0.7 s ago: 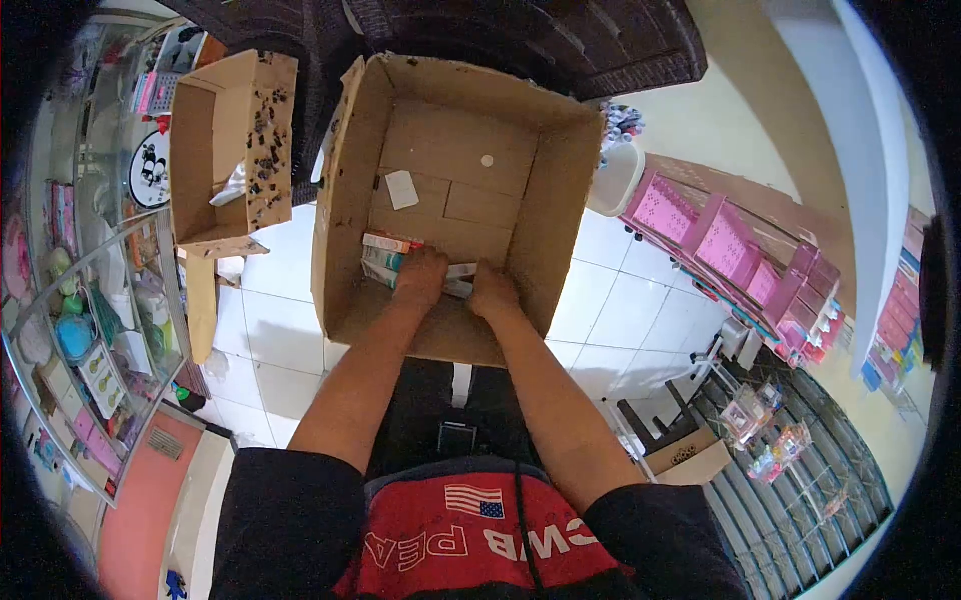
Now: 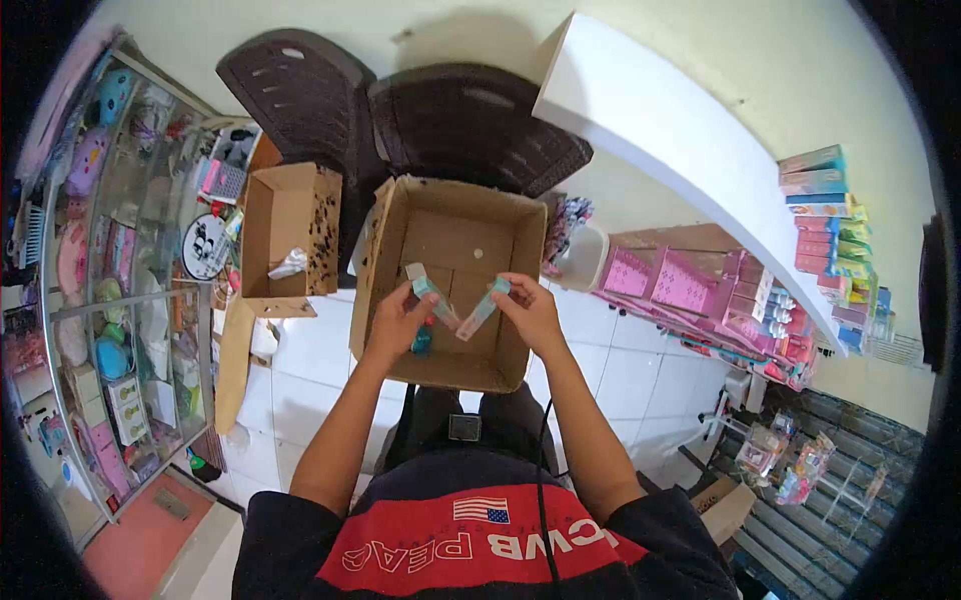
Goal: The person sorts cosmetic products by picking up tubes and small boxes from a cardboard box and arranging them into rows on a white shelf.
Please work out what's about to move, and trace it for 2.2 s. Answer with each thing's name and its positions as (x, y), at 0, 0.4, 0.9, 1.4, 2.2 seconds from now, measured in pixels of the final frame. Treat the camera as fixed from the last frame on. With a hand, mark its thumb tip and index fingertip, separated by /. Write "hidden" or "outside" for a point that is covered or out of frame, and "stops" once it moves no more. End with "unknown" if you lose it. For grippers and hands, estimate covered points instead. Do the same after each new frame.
slim teal and pink cosmetic box: (434, 298) (468, 333) (544, 345) (760, 290) (807, 199)
slim teal and pink cosmetic box: (482, 309) (521, 338) (600, 340) (809, 311) (851, 227)
left hand: (434, 294)/(432, 290) (461, 298)/(466, 280) (554, 306)/(559, 285) (778, 280)/(767, 248) (818, 190)/(808, 161)
right hand: (495, 296)/(496, 279) (534, 293)/(519, 273) (596, 331)/(603, 278) (816, 312)/(828, 279) (851, 224)/(862, 207)

